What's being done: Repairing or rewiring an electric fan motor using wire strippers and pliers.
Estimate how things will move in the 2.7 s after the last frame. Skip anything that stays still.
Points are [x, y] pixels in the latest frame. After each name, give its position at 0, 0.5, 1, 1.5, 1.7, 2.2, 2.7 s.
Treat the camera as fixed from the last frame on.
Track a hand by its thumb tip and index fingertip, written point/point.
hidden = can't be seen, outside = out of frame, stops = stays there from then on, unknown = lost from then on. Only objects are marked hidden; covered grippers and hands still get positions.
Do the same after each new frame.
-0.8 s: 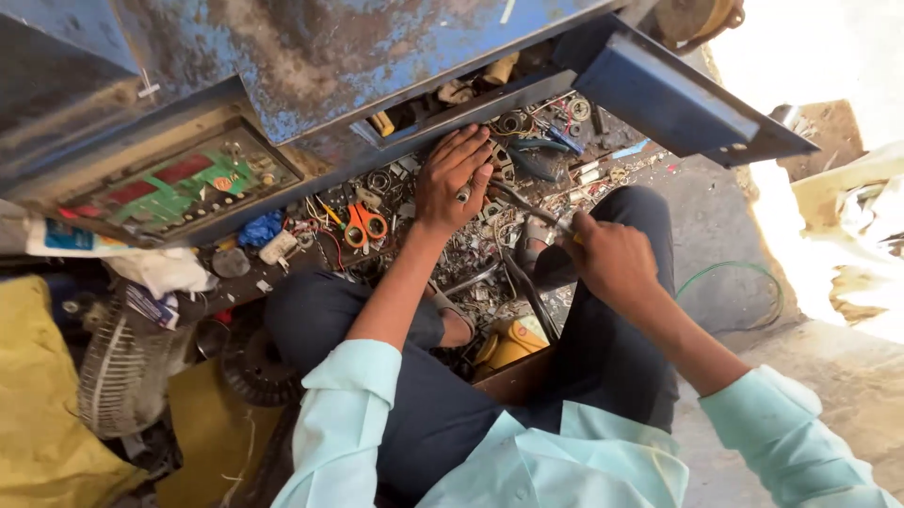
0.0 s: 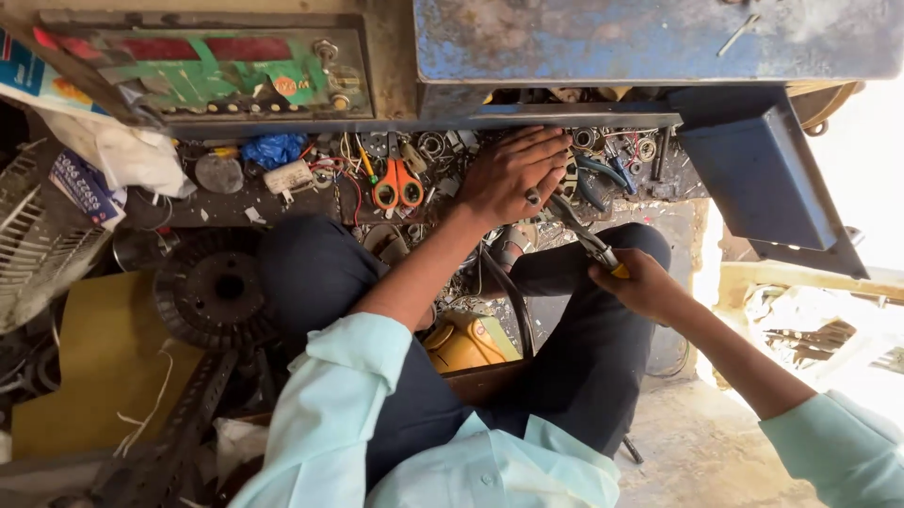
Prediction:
yellow-handled pliers: [590, 243] [577, 245] [557, 242] [575, 256] [595, 246] [615, 222] [587, 246]
right hand: [586, 281]/[595, 277] [568, 258]/[588, 273] [554, 266]/[572, 255] [575, 281]/[595, 282] [598, 270]/[620, 270] [631, 235]/[662, 239] [593, 268]/[614, 278]

